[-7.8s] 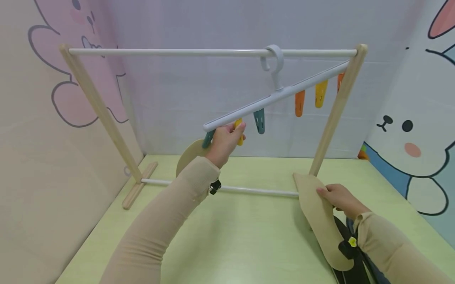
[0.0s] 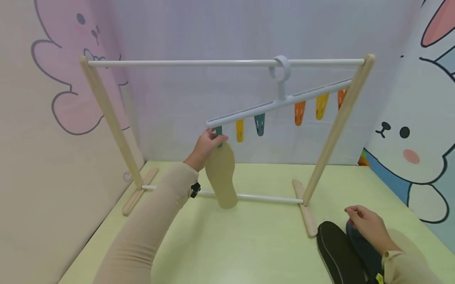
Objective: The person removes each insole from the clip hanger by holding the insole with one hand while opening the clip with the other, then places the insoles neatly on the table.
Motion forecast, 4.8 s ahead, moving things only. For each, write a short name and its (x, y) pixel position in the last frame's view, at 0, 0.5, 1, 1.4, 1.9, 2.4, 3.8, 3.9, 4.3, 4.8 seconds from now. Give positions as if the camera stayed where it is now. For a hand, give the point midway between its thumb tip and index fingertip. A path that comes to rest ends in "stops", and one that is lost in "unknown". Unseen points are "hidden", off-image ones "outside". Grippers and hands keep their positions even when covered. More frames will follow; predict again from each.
white clip hanger with colored pegs: (282, 103) (284, 101) (289, 102) (291, 102) (294, 101) (296, 102) stops
beige insole: (222, 174) (229, 184) (235, 189) (238, 195) (246, 198) (245, 197) (240, 197) (241, 198) (242, 199) (247, 202)
left hand: (222, 132) (230, 138) (236, 142) (240, 146) (244, 148) (245, 146) (244, 140) stops
right hand: (345, 209) (313, 200) (290, 200) (275, 196) (261, 192) (254, 192) (248, 192) (248, 192) (249, 194) (253, 196)

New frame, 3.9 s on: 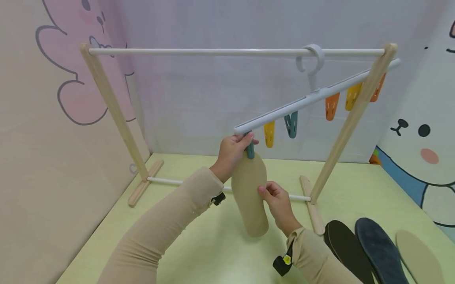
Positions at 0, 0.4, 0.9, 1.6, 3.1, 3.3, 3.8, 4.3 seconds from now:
beige insole: (250, 194) (250, 196) (254, 199) (261, 199) (294, 198) (302, 198) (317, 202) hidden
left hand: (254, 135) (254, 136) (254, 136) (251, 137) (235, 123) stops
right hand: (257, 188) (257, 190) (261, 193) (267, 194) (301, 193) (308, 190) (322, 189) unknown

